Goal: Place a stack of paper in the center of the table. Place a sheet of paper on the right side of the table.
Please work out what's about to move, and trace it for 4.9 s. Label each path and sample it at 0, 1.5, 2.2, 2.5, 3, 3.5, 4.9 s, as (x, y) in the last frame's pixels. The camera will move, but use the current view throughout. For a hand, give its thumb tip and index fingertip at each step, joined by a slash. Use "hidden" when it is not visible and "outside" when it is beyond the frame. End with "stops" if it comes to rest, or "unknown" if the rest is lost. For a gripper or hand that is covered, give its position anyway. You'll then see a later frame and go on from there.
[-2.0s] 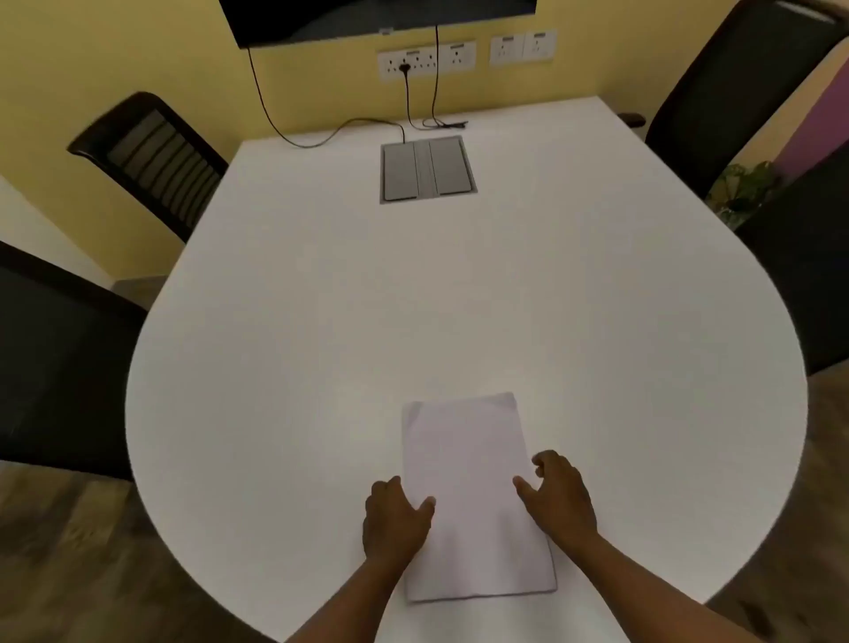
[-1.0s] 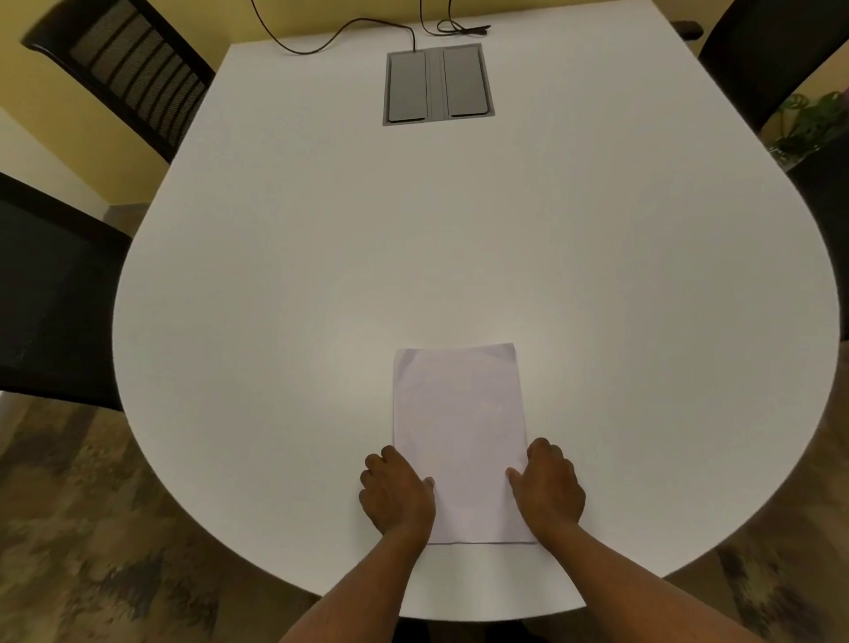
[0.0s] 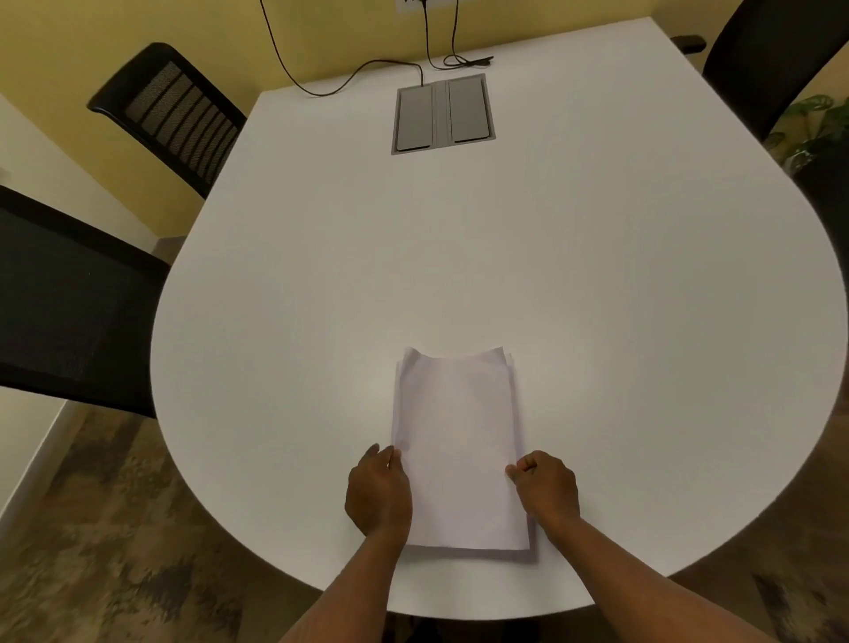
white paper sheet: (458, 451) (722, 281) (690, 230) (682, 235) (703, 232) stops
left hand: (390, 453)/(387, 453) (705, 321)/(705, 330) (747, 253)/(750, 256) (719, 254)/(720, 269) (685, 255)/(659, 233) (685, 251)/(659, 228) (505, 397)/(470, 392)
right hand: (511, 465)/(516, 474) (804, 246)/(799, 251) (721, 185)/(708, 189) (704, 198)/(706, 189) (708, 239)/(718, 219) (706, 236)/(720, 213) (588, 410)/(594, 411)

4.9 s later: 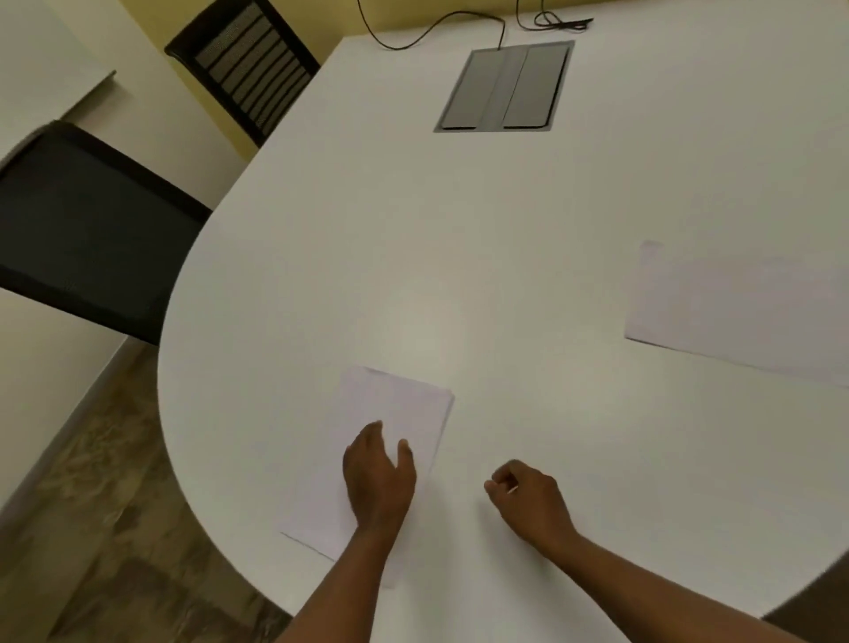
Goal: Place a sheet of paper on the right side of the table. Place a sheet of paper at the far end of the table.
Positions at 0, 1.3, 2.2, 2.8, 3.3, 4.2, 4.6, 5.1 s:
white paper sheet: (367, 464) (346, 472) (362, 502) (350, 477) (416, 482) hidden hidden hidden
left hand: (401, 443)/(376, 425) (302, 444)/(296, 448) (305, 473)/(305, 477) (289, 446)/(289, 443) (341, 464)/(345, 459) outside unknown
right hand: (485, 485)/(493, 487) (395, 481)/(401, 487) (415, 523)/(419, 538) (395, 496)/(397, 512) (480, 520)/(480, 533) unknown

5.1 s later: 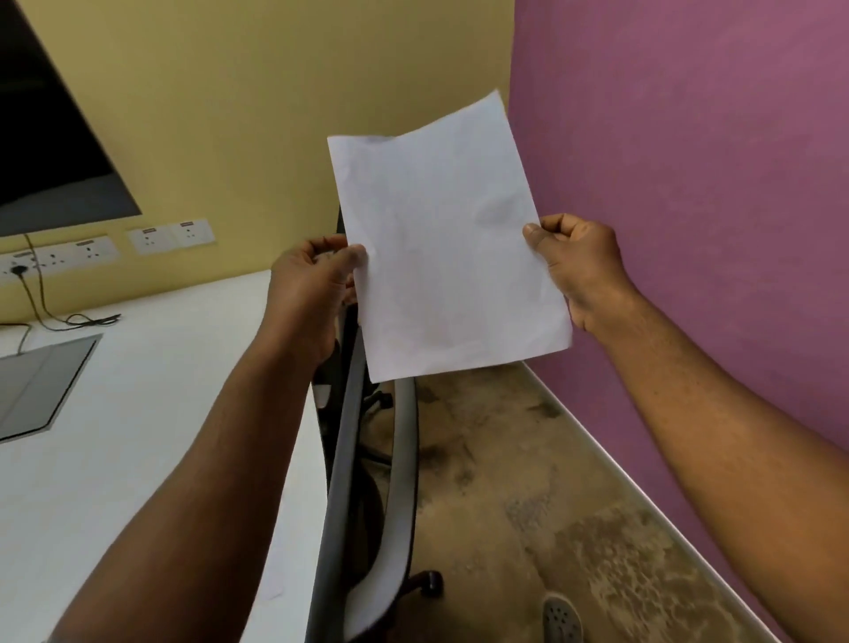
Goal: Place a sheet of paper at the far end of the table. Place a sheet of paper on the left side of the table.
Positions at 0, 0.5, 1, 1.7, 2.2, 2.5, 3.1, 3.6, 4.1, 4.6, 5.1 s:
white paper sheet: (447, 245) (385, 141) (255, 151) (227, 300) (243, 340) (235, 342) stops
left hand: (362, 250)/(355, 242) (345, 153)/(340, 146) (238, 165)/(237, 159) (221, 315)/(220, 314) (234, 343)/(230, 354) (259, 341)/(235, 353) (257, 337)/(228, 348) (231, 329)/(197, 344) (236, 283)/(187, 299) (329, 316)/(299, 370) unknown
right hand: (522, 228)/(520, 233) (435, 114)/(433, 121) (291, 123)/(293, 130) (228, 269)/(232, 266) (237, 308)/(239, 309) (248, 334)/(239, 328) (248, 330)/(234, 322) (228, 308)/(212, 304) (244, 280)/(202, 277) (329, 291)/(247, 309) (594, 622)/outside

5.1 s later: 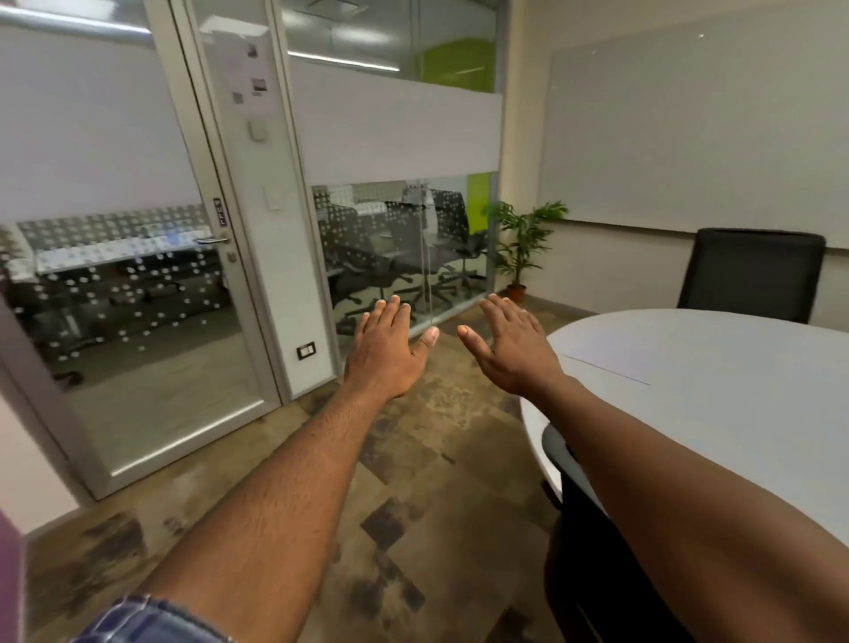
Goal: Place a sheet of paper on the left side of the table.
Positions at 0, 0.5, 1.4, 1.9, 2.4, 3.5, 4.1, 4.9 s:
white paper sheet: (610, 358) (610, 358) (610, 358) (610, 358) (610, 358) (606, 356) (616, 321) (634, 256)
left hand: (432, 328)/(402, 300) (387, 291)/(372, 275) (446, 247)/(440, 239) (512, 262)/(518, 252) (565, 309)/(576, 306) (601, 341)/(610, 341) (613, 305)/(618, 309) (621, 248)/(623, 249)
right hand: (462, 327)/(482, 299) (410, 284)/(432, 267) (466, 253)/(482, 240) (522, 268)/(545, 266) (587, 324)/(604, 336) (591, 358)/(588, 363) (604, 323)/(604, 327) (630, 261)/(633, 265)

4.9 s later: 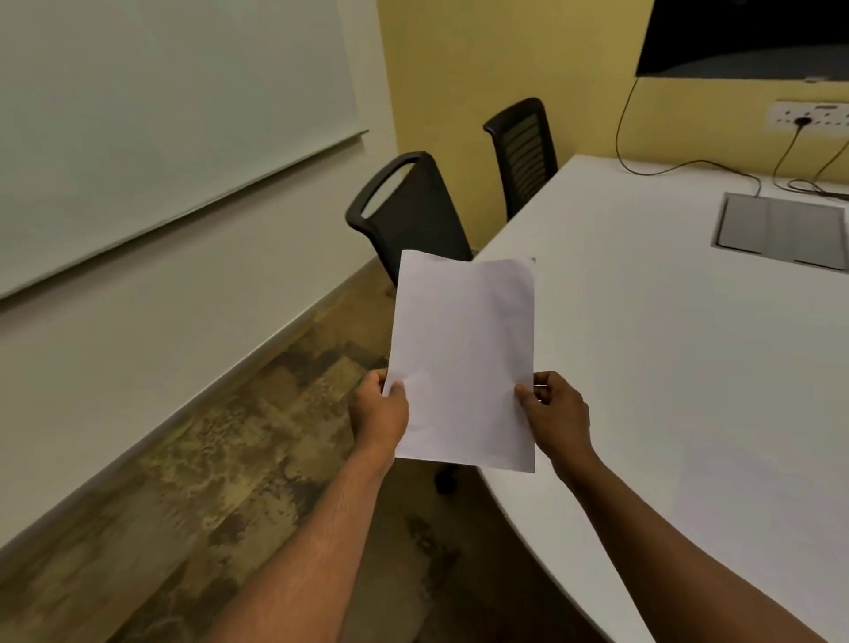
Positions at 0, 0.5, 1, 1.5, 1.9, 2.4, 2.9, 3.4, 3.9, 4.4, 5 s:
white paper sheet: (463, 362) (357, 204) (365, 109) (416, 63) (462, 38) (557, 64) (609, 145) (605, 208) (611, 216) stops
left hand: (397, 376)/(400, 373) (300, 214)/(297, 205) (318, 115)/(315, 95) (377, 64)/(381, 45) (424, 35)/(433, 16) (525, 48)/(539, 34) (585, 121)/(606, 116) (597, 177)/(614, 180) (596, 196)/(608, 195) (602, 171)/(617, 170) (588, 110)/(608, 102)
right hand: (519, 385)/(523, 382) (394, 212)/(407, 204) (388, 115)/(402, 97) (421, 69)/(438, 52) (454, 47)/(473, 32) (536, 71)/(558, 60) (584, 141)/(608, 139) (583, 198)/(604, 203) (577, 207)/(595, 214) (579, 180)/(600, 188) (578, 127)/(605, 122)

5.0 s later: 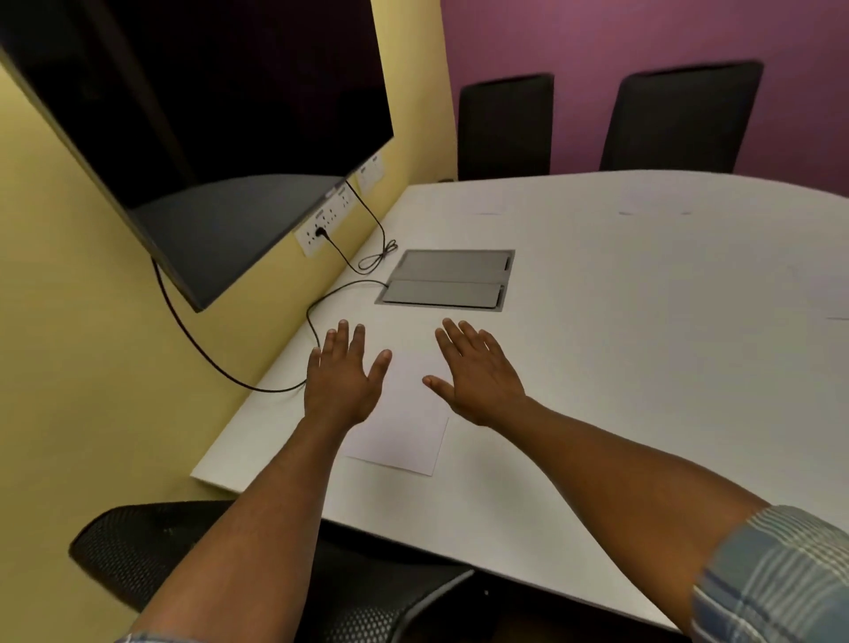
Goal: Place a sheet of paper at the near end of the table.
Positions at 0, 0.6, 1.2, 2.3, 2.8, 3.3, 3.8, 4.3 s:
white paper sheet: (825, 292) (825, 292) (825, 292) (825, 292) (825, 292) (825, 292) outside outside
left hand: (383, 352)/(355, 324) (491, 461)/(418, 383) unknown
right hand: (427, 374)/(442, 326) (562, 467)/(591, 360) unknown

